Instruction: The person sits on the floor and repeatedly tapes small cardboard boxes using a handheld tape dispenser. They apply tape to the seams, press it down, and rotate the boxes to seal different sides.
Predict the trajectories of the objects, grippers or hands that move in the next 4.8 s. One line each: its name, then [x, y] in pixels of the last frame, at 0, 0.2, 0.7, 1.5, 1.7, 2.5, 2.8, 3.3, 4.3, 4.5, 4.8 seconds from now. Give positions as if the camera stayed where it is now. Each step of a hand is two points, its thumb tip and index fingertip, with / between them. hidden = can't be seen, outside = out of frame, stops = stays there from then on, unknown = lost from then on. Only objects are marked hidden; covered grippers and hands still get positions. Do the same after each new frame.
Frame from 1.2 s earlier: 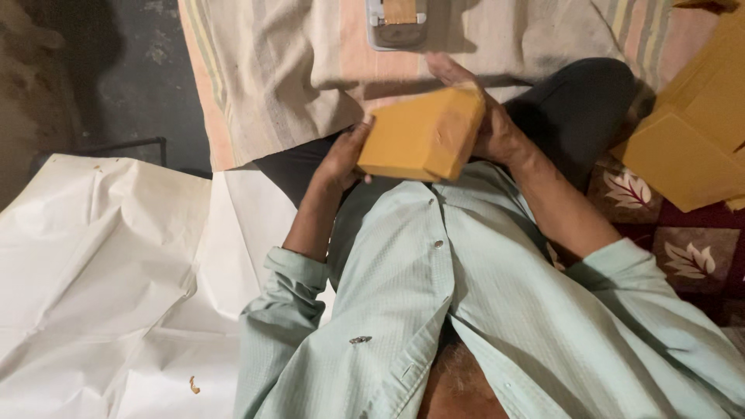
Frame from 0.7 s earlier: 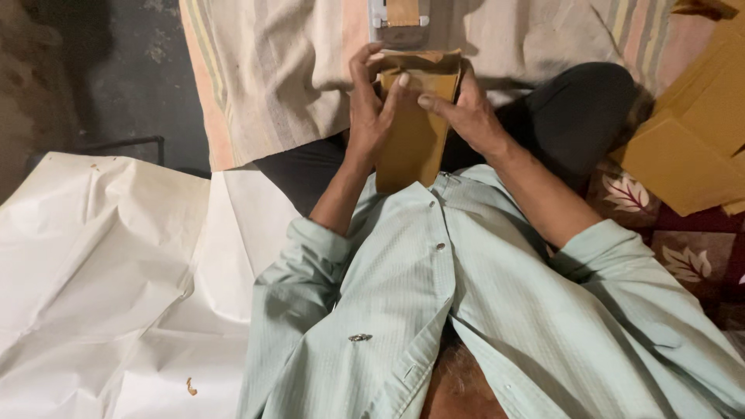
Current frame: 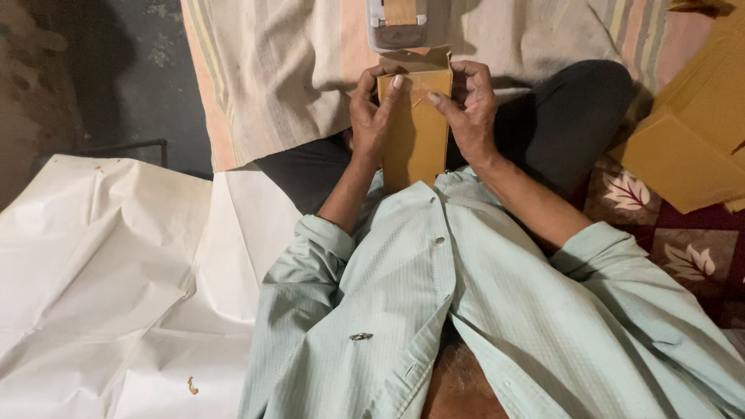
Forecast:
small yellow-brown cardboard box: [414, 126] [416, 125] [425, 129] [423, 132] [423, 135] [441, 70] [413, 79] [414, 77] [413, 76] [416, 77] [418, 80]
left hand: [399, 79]/[396, 70] [399, 79]/[393, 55] [412, 77]/[417, 89] [413, 72]/[421, 69] [413, 78]/[418, 76] [384, 106]/[350, 77] [372, 83]/[351, 69] [382, 81]/[350, 67] [382, 104]/[365, 52] [404, 116]/[401, 73] [427, 117]/[433, 65]
right hand: [429, 95]/[450, 67] [435, 97]/[449, 71] [481, 39]/[467, 65] [446, 77]/[436, 74] [456, 81]/[437, 82] [503, 44]/[492, 29] [444, 78]/[469, 45] [422, 117]/[449, 42] [450, 86]/[450, 37] [452, 83]/[452, 42] [449, 80]/[449, 47]

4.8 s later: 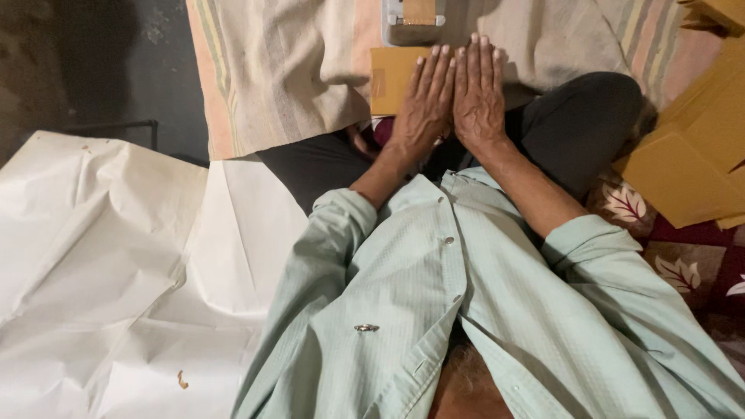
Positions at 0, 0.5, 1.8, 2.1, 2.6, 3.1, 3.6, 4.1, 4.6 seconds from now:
small yellow-brown cardboard box: [428, 80] [436, 88] [453, 102] [446, 84] [441, 75] [440, 76] [440, 79] [444, 79] [453, 71]
left hand: [435, 119]/[446, 67] [401, 95]/[379, 54] [434, 152]/[410, 66] [426, 129]/[400, 51] [414, 117]/[372, 82] [416, 111]/[401, 63] [478, 91]/[475, 48] [403, 109]/[402, 60] [397, 99]/[396, 53]
right hand: [459, 83]/[463, 49] [471, 91]/[483, 63] [477, 37]/[491, 51] [475, 28]/[485, 34] [491, 33]/[497, 25] [489, 20]/[494, 31] [486, 22]/[491, 35] [486, 17]/[489, 32] [475, 80]/[505, 30]

